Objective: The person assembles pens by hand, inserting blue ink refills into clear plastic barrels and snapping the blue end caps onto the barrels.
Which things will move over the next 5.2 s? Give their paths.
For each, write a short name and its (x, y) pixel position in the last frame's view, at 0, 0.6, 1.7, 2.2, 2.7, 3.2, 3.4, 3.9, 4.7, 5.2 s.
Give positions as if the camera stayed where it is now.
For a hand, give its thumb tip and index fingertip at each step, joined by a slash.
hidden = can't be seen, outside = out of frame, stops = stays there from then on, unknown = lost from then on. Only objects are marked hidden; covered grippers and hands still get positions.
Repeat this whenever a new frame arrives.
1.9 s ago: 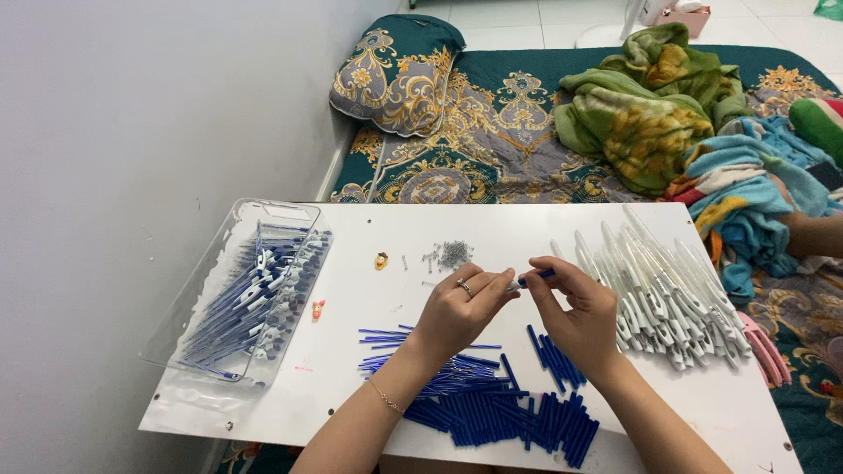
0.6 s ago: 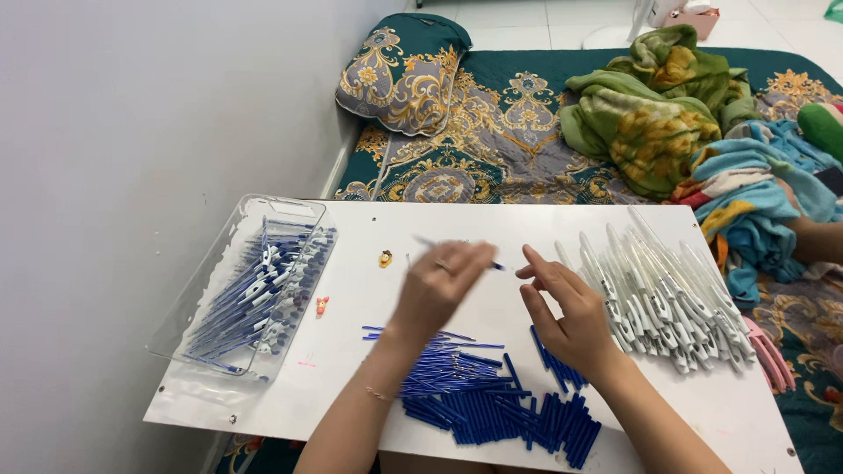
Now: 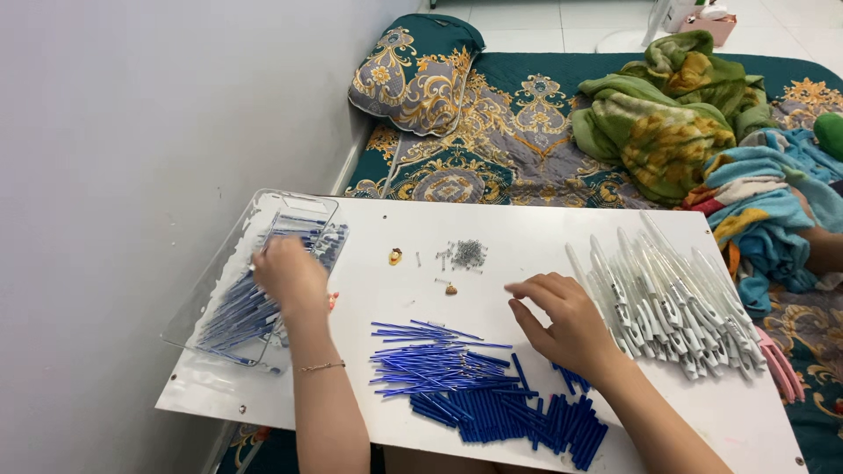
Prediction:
blue ink refill: hidden (454, 332) (520, 299) (504, 274) (511, 278) (516, 276) (520, 280) (536, 286) hidden hidden
clear pen barrel with white clip: (580, 273) (580, 273) (580, 273) (580, 273) (580, 273) (582, 266) (616, 251) (594, 261) (520, 260) (522, 262)
left hand: (295, 262)/(301, 253) (437, 325)/(443, 315) (482, 244)/(490, 246) (491, 255)/(497, 254) (512, 261)/(522, 268) (520, 272)/(533, 277) (525, 276)/(537, 282) (529, 293)/(545, 278) (513, 262)/(514, 247) (520, 269)/(524, 248)
right hand: (512, 299)/(504, 288) (475, 337)/(474, 335) (521, 290)/(514, 288) (511, 295)/(505, 291) (542, 269)/(544, 265) (569, 260)/(574, 261) (636, 243)/(630, 242) (597, 252)/(600, 243) (544, 336)/(559, 338) (538, 335)/(550, 338)

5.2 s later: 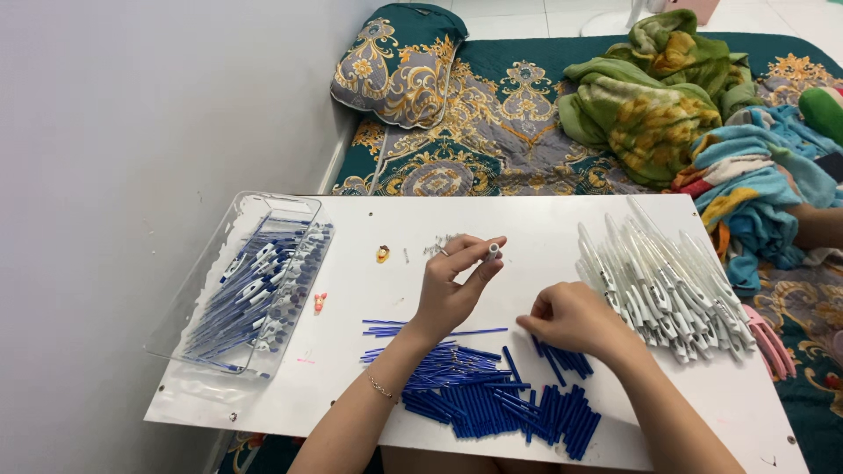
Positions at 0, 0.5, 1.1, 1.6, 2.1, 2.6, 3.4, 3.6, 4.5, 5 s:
clear pen barrel with white clip: (489, 254) (490, 259) (502, 277) (500, 275) (499, 275) (501, 279) (503, 277) (502, 280) (473, 243) hidden
blue end cap tube: (537, 342) (529, 299) (560, 251) (552, 256) (542, 260) (531, 268) (533, 262) (529, 264) (493, 238) hidden
left hand: (503, 259)/(507, 238) (488, 253)/(504, 249) (506, 272)/(521, 270) (505, 270)/(520, 269) (503, 268)/(516, 268) (504, 271)/(519, 271) (498, 282)/(531, 266) (494, 288)/(526, 269) (461, 257)/(493, 229) (275, 258)/(282, 246)
right hand: (526, 323)/(538, 327) (524, 283)/(518, 287) (576, 247)/(577, 232) (566, 253)/(565, 240) (552, 257)/(555, 249) (553, 258)/(548, 250) (538, 267)/(537, 251) (534, 269)/(533, 252) (533, 270)/(541, 226) (494, 306)/(483, 297)

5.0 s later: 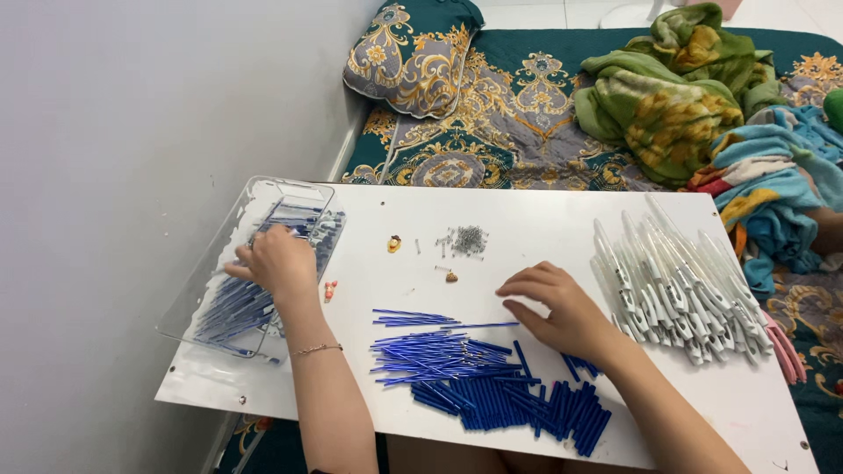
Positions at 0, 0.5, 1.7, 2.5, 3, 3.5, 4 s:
blue ink refill: (481, 325) (468, 323) (553, 257) (532, 251) (534, 252) (521, 246) (516, 230)
left hand: (285, 244)/(292, 232) (442, 271)/(450, 268) (506, 268)/(508, 267) (487, 251)/(493, 250) (505, 265)/(511, 263) (495, 261)/(501, 258) (500, 257)/(502, 254)
right hand: (506, 300)/(496, 290) (496, 321)/(494, 318) (540, 261)/(537, 260) (568, 252)/(539, 241) (549, 252)/(551, 226) (592, 273)/(606, 268) (575, 258)/(585, 260)

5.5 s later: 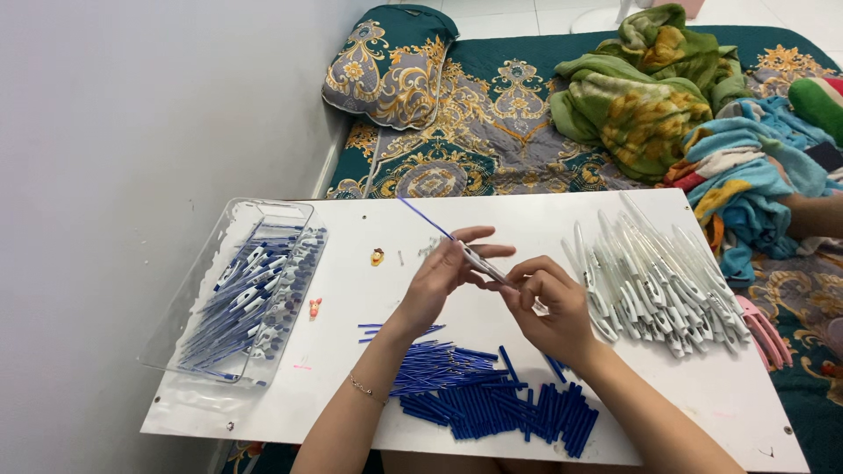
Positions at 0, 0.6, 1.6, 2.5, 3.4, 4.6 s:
clear pen barrel with white clip: (497, 274) (474, 266) (479, 264) (493, 277) (493, 277) (467, 262)
blue end cap tube: hidden (545, 332) (542, 260) (536, 270) (514, 278) (503, 268)
left hand: (456, 241)/(492, 229) (482, 255)/(490, 248) (496, 264)/(497, 245) (512, 277)/(509, 258) (500, 275)/(508, 259) (483, 262)/(493, 258)
right hand: (503, 287)/(534, 311) (532, 345)/(548, 331) (566, 257)/(564, 251) (561, 266)/(560, 265) (527, 277)/(517, 275) (527, 272)/(514, 268)

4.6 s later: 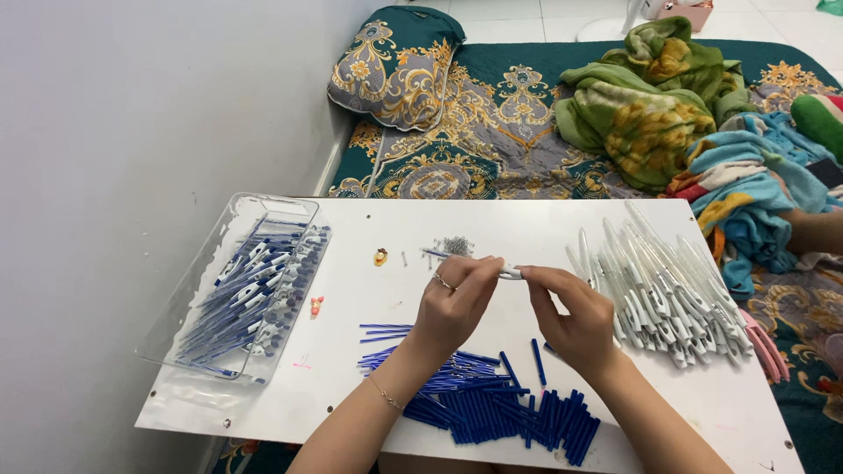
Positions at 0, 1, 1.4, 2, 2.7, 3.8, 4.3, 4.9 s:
clear pen barrel with white clip: (477, 265) (477, 272) (352, 214) hidden hidden hidden hidden hidden
blue ink refill: hidden hidden hidden hidden (427, 327) hidden (481, 275) (504, 259)
left hand: (491, 265)/(502, 262) (484, 268)/(487, 263) (351, 216)/(353, 212) (258, 285)/(264, 275) (402, 320)/(413, 326) (396, 266)/(402, 259) (490, 281)/(491, 279) (499, 276)/(510, 272)
right hand: (534, 277)/(522, 273) (537, 276)/(529, 270) (530, 277)/(540, 241) (506, 305)/(495, 295) (522, 310)/(524, 310) (506, 303)/(510, 310) (506, 294)/(499, 276) (515, 272)/(517, 263)

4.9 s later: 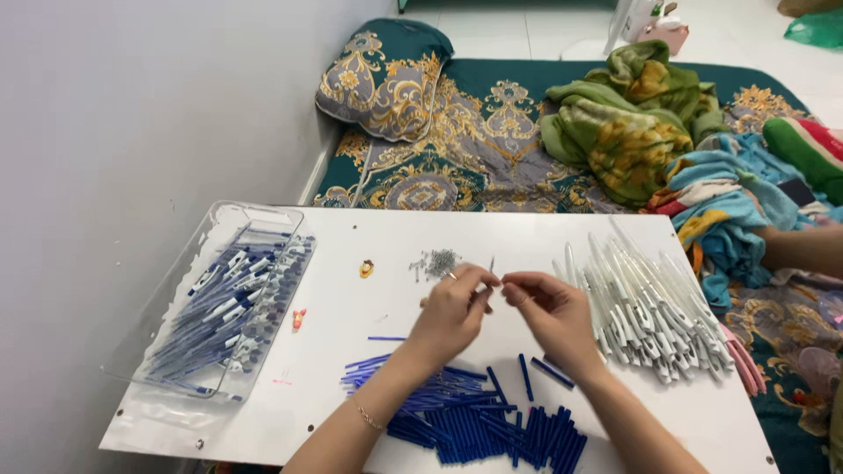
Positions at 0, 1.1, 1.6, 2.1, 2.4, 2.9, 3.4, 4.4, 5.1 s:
blue ink refill: (490, 274) (496, 279) (504, 287) (505, 289) (497, 285) (500, 289) (509, 298) (479, 334) hidden
clear pen barrel with white clip: hidden hidden (574, 261) (574, 261) (574, 261) (576, 289) (597, 265) (517, 298) (476, 274)
left hand: (485, 291)/(496, 287) (488, 289)/(496, 285) (500, 296)/(507, 294) (500, 299)/(508, 292) (496, 290)/(503, 274) (503, 296)/(505, 295) (508, 304)/(511, 303) (490, 305)/(544, 303) (481, 281)/(503, 264)
right hand: (500, 287)/(503, 278) (533, 280)/(529, 277) (532, 274)/(524, 269) (528, 278)/(523, 274) (521, 287)/(519, 269) (563, 280)/(568, 282) (663, 251)/(655, 244) (557, 258)/(551, 258) (510, 365)/(526, 373)

